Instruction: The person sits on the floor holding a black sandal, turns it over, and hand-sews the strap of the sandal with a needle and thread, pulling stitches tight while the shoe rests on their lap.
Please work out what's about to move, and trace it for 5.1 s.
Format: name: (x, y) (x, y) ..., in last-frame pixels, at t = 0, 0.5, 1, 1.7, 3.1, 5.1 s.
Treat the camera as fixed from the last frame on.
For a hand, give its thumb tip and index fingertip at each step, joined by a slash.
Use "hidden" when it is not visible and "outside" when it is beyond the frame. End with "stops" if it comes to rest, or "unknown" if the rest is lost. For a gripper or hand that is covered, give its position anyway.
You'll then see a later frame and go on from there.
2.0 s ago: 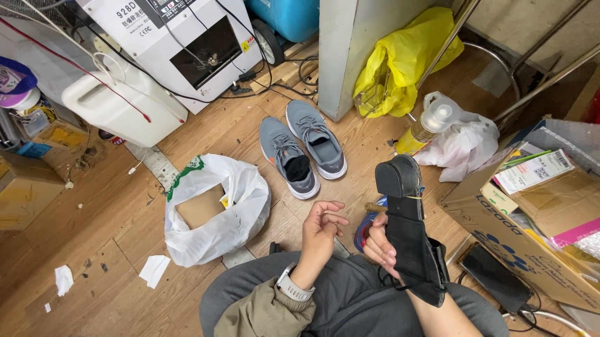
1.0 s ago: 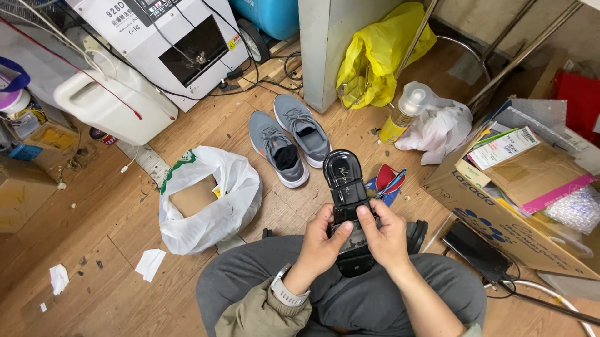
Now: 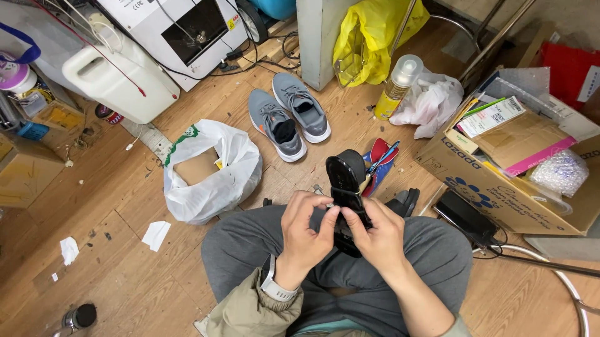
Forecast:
black heeled sandal: (347, 201) (346, 194) (351, 193) (356, 196) (323, 192) hidden
left hand: (339, 205)/(333, 199) (353, 211)/(348, 217) (351, 217)/(352, 223) (387, 302)/(379, 301) (324, 170)/(319, 164) (295, 235)/(298, 225)
right hand: (347, 209)/(348, 203) (351, 211)/(351, 207) (352, 210)/(354, 201) (356, 199)/(364, 188) (322, 187)/(323, 183) unknown

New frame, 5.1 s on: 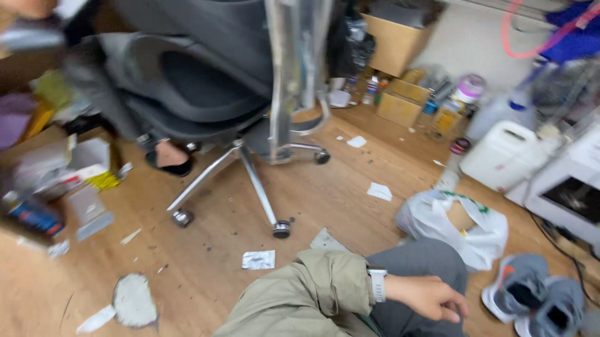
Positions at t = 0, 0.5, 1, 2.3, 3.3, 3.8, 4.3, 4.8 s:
left hand: (450, 319)/(460, 318) outside/(542, 335) outside outside (570, 301)/(563, 298) outside outside outside

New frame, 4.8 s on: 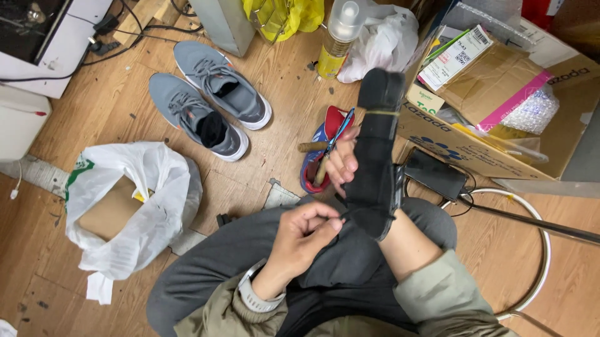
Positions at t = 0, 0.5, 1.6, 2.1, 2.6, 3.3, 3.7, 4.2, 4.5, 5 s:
black heeled sandal: (375, 155) (279, 216) (281, 229) (275, 224) (280, 219) (284, 218) (283, 217) stops
wooden-handled awl: (322, 169) (322, 169) (334, 167) (360, 157) (321, 255) stops
left hand: (336, 225)/(338, 223) (273, 261)/(282, 271) (276, 288)/(284, 277) (279, 281)/(281, 270) (276, 275)/(280, 263) (278, 271)/(281, 260) (280, 271)/(282, 260) (279, 267)/(281, 257) stops
right hand: (372, 142)/(345, 134) (288, 201)/(275, 206) (340, 140)/(347, 145) (353, 132)/(346, 129) (278, 266)/(269, 266) (276, 269)/(273, 261) (276, 267)/(275, 259) (275, 261)/(273, 257) (277, 253)/(274, 251) (275, 264)/(273, 255)

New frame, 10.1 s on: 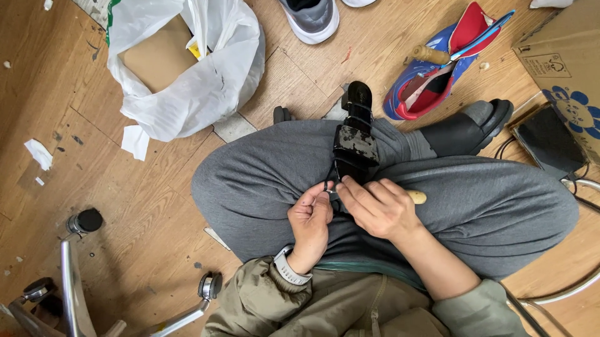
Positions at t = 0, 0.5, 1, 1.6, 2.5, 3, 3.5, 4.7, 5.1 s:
black heeled sandal: (355, 137) (356, 136) (355, 137) (355, 137) (355, 137) (354, 138) (355, 139) (515, 275) (492, 276)
left hand: (325, 197)/(330, 183) (325, 197)/(331, 184) (325, 197)/(331, 183) (326, 196)/(331, 184) (326, 190)/(331, 184) (322, 192)/(329, 189) (321, 194)/(328, 191) (481, 259)/(490, 258) (466, 256)/(468, 255)
right hand: (352, 202)/(339, 183) (353, 193)/(343, 177) (348, 194)/(339, 182) (350, 189)/(340, 175) (354, 177)/(348, 169) (350, 181)/(346, 172) (358, 178)/(354, 164) (553, 279)/(596, 268) (498, 278)/(513, 256)

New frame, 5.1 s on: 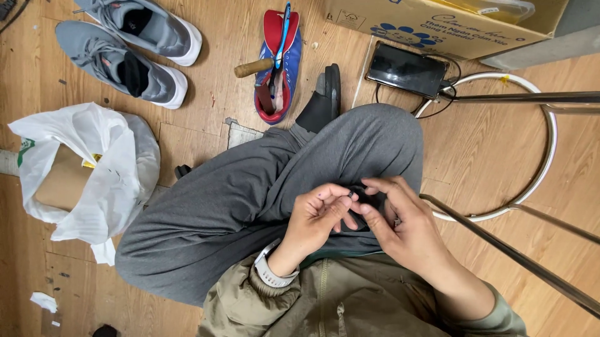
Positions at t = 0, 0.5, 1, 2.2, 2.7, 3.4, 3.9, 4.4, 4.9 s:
black heeled sandal: (368, 206) (338, 208) (331, 205) (333, 200) (338, 197) (335, 201) (332, 201) (333, 197) (334, 196)
left hand: (348, 200)/(355, 197) (323, 191)/(329, 201) (317, 190)/(321, 185) (311, 194)/(319, 194) (320, 204)/(326, 201) (322, 201)/(326, 197) (326, 197)/(329, 192) (327, 195)/(330, 188) (329, 194)/(332, 187)
right hand: (364, 207)/(361, 183) (336, 195)/(330, 190) (338, 193)/(334, 192) (325, 199)/(325, 196) (343, 196)/(345, 172) (343, 201)/(339, 197) (340, 196)/(331, 189) (339, 193)/(332, 187) (341, 190)/(334, 183)

